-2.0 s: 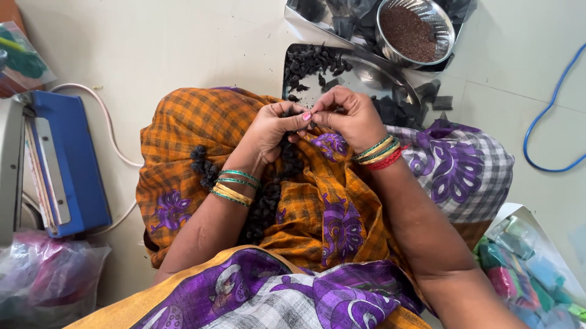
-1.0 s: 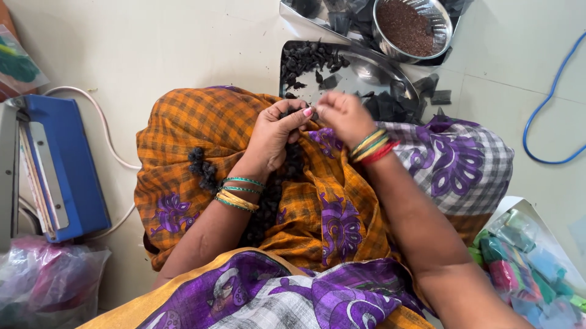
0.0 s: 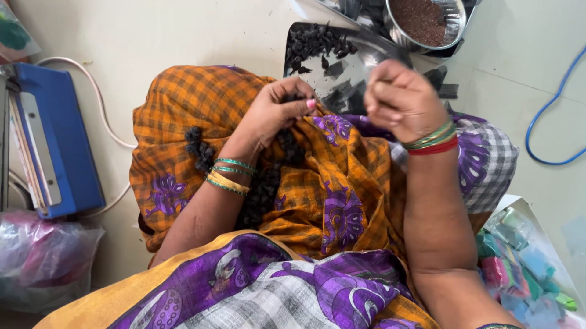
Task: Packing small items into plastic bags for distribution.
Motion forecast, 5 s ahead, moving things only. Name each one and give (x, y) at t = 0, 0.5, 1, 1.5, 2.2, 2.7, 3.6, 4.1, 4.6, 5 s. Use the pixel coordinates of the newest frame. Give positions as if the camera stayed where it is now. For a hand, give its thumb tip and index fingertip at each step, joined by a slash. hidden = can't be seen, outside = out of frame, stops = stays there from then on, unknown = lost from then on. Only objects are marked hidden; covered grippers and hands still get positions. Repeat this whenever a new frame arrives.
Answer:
small black fabric bud: (324, 62) (324, 62) (324, 62) (324, 62) (324, 62) (324, 62) (314, 84) (307, 97) hidden hidden
left hand: (315, 103)/(311, 101) (294, 81)/(290, 81) (292, 86)/(294, 80) (281, 81)/(278, 75) (290, 89)/(291, 78) (309, 105)/(307, 103) (300, 85)/(302, 86) (299, 90)/(299, 91) (305, 98)/(304, 97) (300, 95)/(301, 93)
right hand: (379, 86)/(375, 87) (351, 97)/(347, 46) (325, 120)/(303, 81) (354, 149)/(317, 142) (324, 115)/(296, 90) (425, 94)/(408, 78) (319, 75)/(318, 74) (319, 94)/(314, 92) (340, 94)/(333, 86) (324, 109)/(318, 89)

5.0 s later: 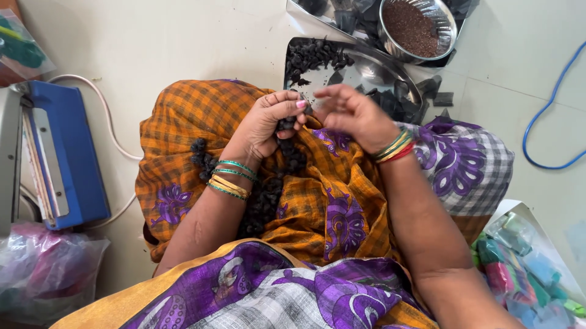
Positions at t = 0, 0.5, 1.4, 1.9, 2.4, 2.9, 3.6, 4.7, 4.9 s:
left hand: (300, 104)/(301, 102) (293, 101)/(296, 99) (260, 81)/(265, 76) (281, 91)/(283, 88) (284, 92)/(286, 88) (308, 115)/(306, 113) (296, 101)/(299, 99) (313, 126)/(313, 123) (289, 101)/(286, 94)
right hand: (324, 117)/(318, 98) (334, 113)/(327, 103) (318, 127)/(309, 120) (398, 59)/(390, 66) (338, 118)/(332, 126) (340, 95)/(337, 102) (310, 132)/(309, 140) (341, 100)/(336, 103) (378, 101)/(357, 88)

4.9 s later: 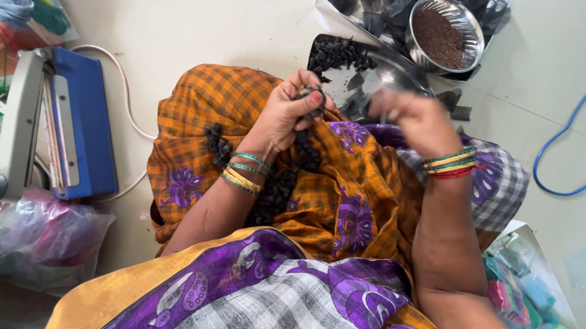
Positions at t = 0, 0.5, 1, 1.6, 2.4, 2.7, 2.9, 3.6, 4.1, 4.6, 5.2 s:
small black fabric bud: hidden hidden hidden hidden (320, 88) (320, 88) (320, 88) (360, 68) (343, 116) hidden hidden
left hand: (319, 93)/(316, 86) (332, 105)/(327, 103) (309, 86)/(309, 82) (320, 92)/(319, 91) (305, 80)/(310, 76) (328, 108)/(326, 105) (328, 108)/(328, 105) (316, 96)/(316, 97) (328, 110)/(327, 113) (329, 105)/(329, 103) (332, 105)/(331, 100)
right hand: (406, 103)/(388, 88) (335, 136)/(345, 70) (366, 129)/(352, 97) (357, 124)/(381, 57) (400, 105)/(401, 95) (446, 96)/(433, 85) (359, 82)/(356, 76) (364, 74)/(358, 68) (342, 118)/(339, 111) (357, 121)/(354, 122) (358, 93)/(356, 94)

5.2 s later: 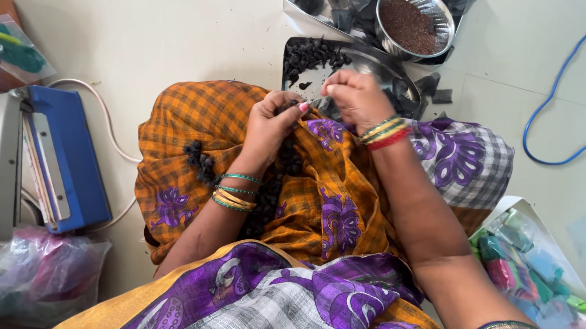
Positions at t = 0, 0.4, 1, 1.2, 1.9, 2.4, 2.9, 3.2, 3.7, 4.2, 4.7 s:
left hand: (304, 107)/(302, 103) (303, 105)/(303, 102) (295, 102)/(290, 98) (293, 100)/(288, 98) (284, 95)/(283, 97) (273, 89)/(272, 87) (300, 109)/(295, 105) (280, 95)/(280, 91) (288, 96)/(290, 93) (297, 110)/(292, 111) (293, 108)/(290, 111)
right hand: (328, 92)/(325, 93) (308, 115)/(306, 117) (365, 120)/(340, 101) (355, 137)/(337, 117) (321, 137)/(296, 100) (374, 93)/(381, 47) (317, 133)/(317, 71) (318, 134)/(290, 106) (408, 87)/(417, 79) (320, 87)/(311, 85) (320, 81)/(321, 77)

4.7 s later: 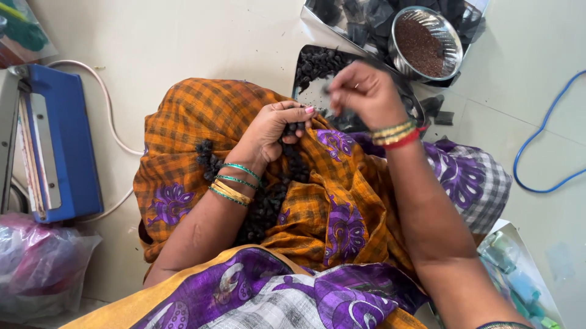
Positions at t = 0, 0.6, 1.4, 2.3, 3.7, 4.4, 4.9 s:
black fabric bud garland: (269, 201) (269, 195) (271, 196) (280, 196) (272, 199) stops
small black fabric bud: (327, 90) (323, 126) hidden hidden hidden hidden hidden
left hand: (309, 110)/(305, 114) (318, 125)/(316, 125) (314, 114)/(312, 113) (314, 101)/(312, 99) (295, 98)/(299, 86) (300, 101)/(294, 96) (293, 94)/(295, 86)
right hand: (339, 87)/(341, 83) (329, 123)/(327, 119) (340, 122)/(336, 123) (330, 120)/(327, 121) (330, 138)/(308, 110) (351, 142)/(357, 86) (328, 134)/(304, 106)

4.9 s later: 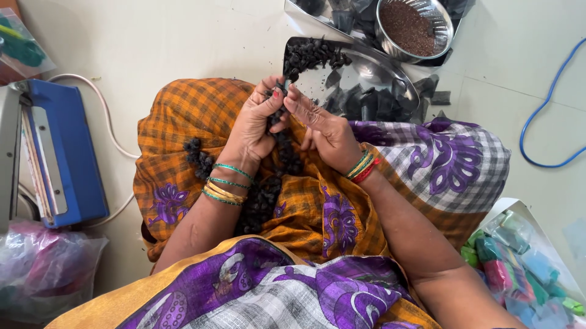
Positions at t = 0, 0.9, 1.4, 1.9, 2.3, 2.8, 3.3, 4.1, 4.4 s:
left hand: (278, 90)/(279, 82) (301, 102)/(301, 103) (293, 96)/(294, 94) (293, 105)/(294, 103) (302, 111)/(299, 110) (292, 95)/(289, 97) (311, 118)/(310, 114) (308, 116)/(306, 111) (287, 102)/(280, 99)
right hand: (316, 127)/(288, 101) (357, 65)/(359, 56) (334, 71)/(334, 68) (304, 111)/(308, 100) (346, 101)/(343, 105) (342, 99)/(338, 103) (328, 88)/(324, 92) (338, 99)/(332, 99) (344, 125)/(326, 123)

